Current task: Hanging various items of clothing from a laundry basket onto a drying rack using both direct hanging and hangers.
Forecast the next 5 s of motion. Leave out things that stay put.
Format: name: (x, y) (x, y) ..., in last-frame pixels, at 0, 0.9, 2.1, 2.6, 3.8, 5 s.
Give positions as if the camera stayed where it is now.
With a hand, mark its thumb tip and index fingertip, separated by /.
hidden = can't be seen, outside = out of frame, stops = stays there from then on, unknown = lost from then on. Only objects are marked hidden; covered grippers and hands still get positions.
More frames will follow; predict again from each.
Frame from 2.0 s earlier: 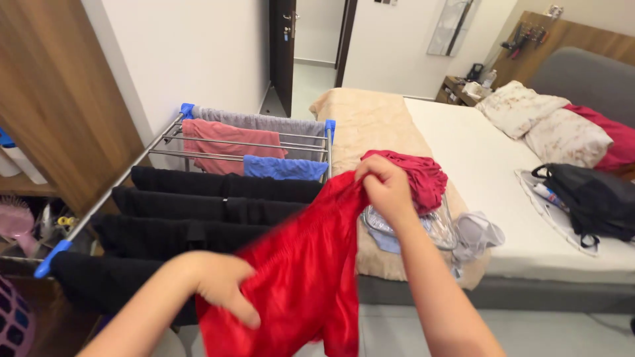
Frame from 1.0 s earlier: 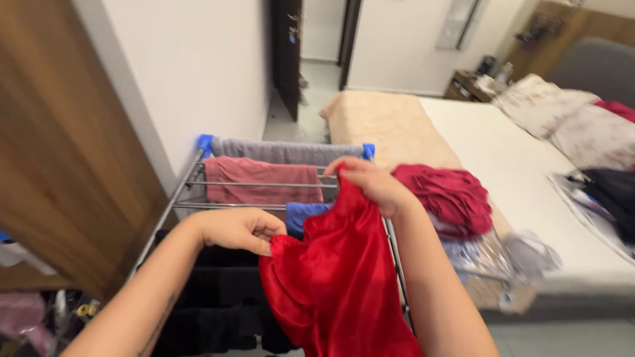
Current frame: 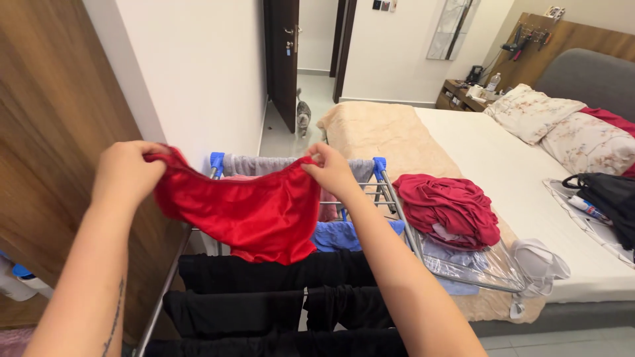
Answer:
red satin shorts: (248, 211) (222, 192) (251, 209) (251, 241) (249, 212) (253, 244)
left hand: (153, 166)/(162, 157) (183, 117)/(210, 120) (161, 173)/(164, 170) (221, 236)/(223, 224) (171, 184)/(178, 183) (226, 223)/(218, 234)
right hand: (305, 163)/(309, 153) (238, 260)/(232, 211) (302, 183)/(283, 179) (258, 255)/(271, 259) (299, 180)/(299, 179) (284, 250)/(276, 234)

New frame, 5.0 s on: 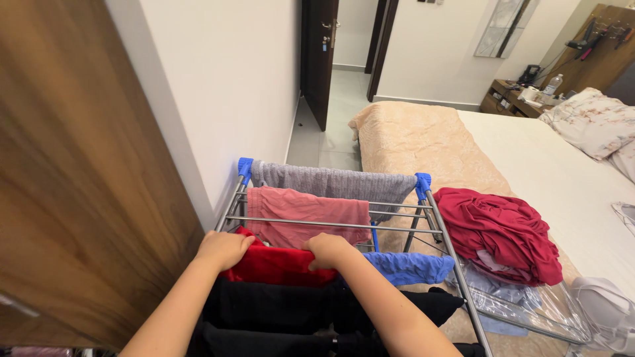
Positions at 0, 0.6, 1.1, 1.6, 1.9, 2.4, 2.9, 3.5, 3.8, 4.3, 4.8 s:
left hand: (251, 239)/(242, 249) outside unknown
right hand: (311, 274)/(304, 254) outside outside outside outside unknown

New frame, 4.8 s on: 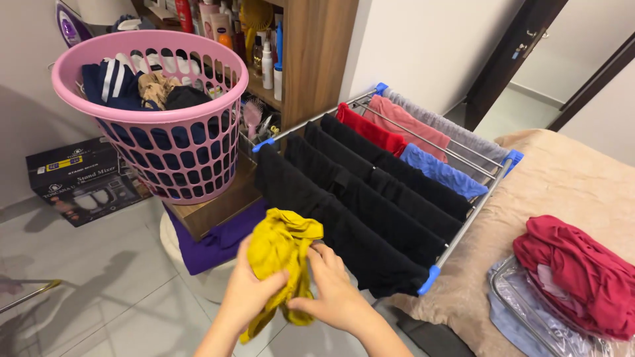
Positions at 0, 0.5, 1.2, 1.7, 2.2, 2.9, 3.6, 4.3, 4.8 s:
mustard yellow shorts: (281, 260) (275, 270) (269, 278) (285, 311) (239, 324) (244, 275) (277, 295) (258, 271) (290, 230)
left hand: (288, 269)/(269, 230) (286, 278)/(267, 213) (285, 231)/(283, 219) (241, 300)/(228, 289) (214, 269)/(209, 265) (175, 260)/(175, 256) (254, 235)/(276, 228) (212, 194)/(217, 190) (283, 202)/(285, 168)
right hand: (291, 303)/(304, 244) (279, 287)/(288, 242) (295, 287)/(303, 259) (328, 254)/(325, 258) outside/(336, 333) (310, 285)/(308, 275) (292, 318)/(305, 291) (336, 263)/(331, 260) (283, 267)/(286, 254)

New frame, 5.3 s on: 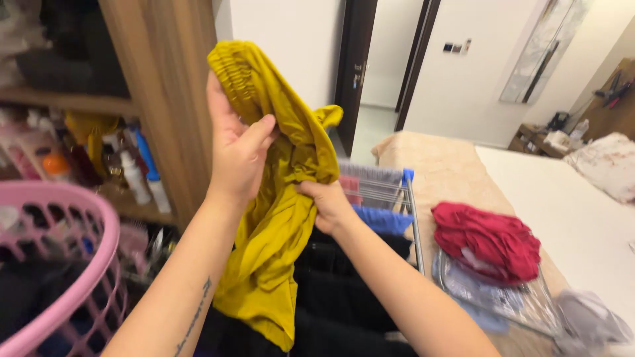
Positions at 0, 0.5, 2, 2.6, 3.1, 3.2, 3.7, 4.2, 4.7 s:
mustard yellow shorts: (276, 188) (297, 124) (322, 167) (312, 164) (309, 181) (307, 183) (306, 195) (309, 191) (312, 200)
left hand: (270, 125)/(226, 65) (262, 97)/(234, 71) (271, 142)/(273, 142) (269, 141)/(271, 138) (296, 180)/(290, 176) (297, 178)/(291, 176) (278, 187)/(279, 181) (265, 170)/(267, 161) (279, 189)/(276, 192)
right hand: (297, 188)/(295, 161) (314, 126)/(305, 107) (371, 160)/(373, 152) (370, 150)/(374, 142) (330, 184)/(334, 192) (331, 183)/(333, 194) (345, 202)/(347, 195) (372, 181)/(370, 175) (354, 196)/(357, 194)

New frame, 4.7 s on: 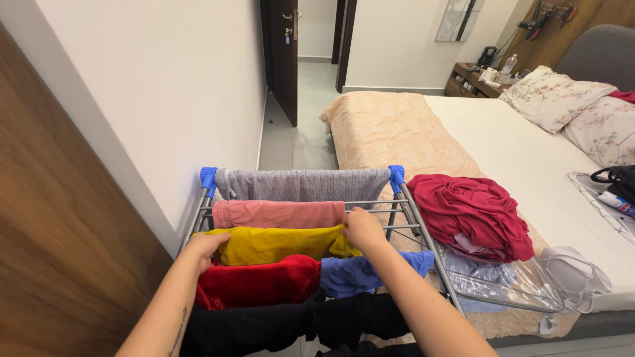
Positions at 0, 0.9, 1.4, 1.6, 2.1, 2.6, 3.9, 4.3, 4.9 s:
mustard yellow shorts: (283, 244) (289, 241) (290, 239) (284, 232) (281, 241) (256, 240) (271, 233) (280, 238) (276, 320)
left hand: (229, 234)/(227, 235) (247, 247)/(248, 242) (234, 243)/(240, 239) (212, 225)/(214, 222) (227, 233)/(221, 233) (199, 216)/(194, 216) (201, 222)/(198, 224) (207, 228)/(196, 225) (168, 346)/(147, 340)
right hand: (343, 233)/(346, 227) (339, 221)/(344, 217) (341, 217)/(344, 214) (348, 208)/(350, 209) (334, 233)/(349, 228) (356, 215)/(361, 214) (360, 208)/(364, 209) (364, 218)/(369, 218) (142, 316)/(149, 306)

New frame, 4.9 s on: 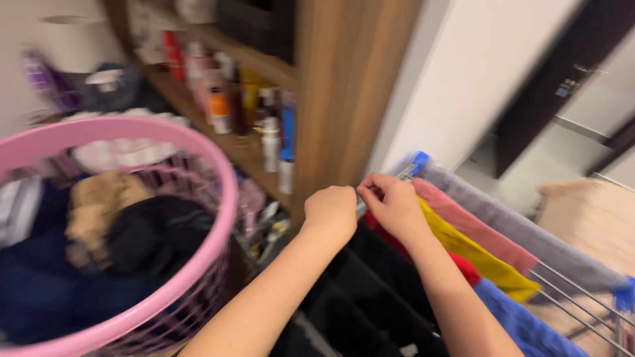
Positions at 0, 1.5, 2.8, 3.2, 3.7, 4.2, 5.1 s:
black shorts: (159, 236) (77, 134) hidden hidden outside outside outside
left hand: (353, 219)/(346, 207) (98, 239)/(34, 187) unknown
right hand: (360, 189)/(364, 189) outside unknown

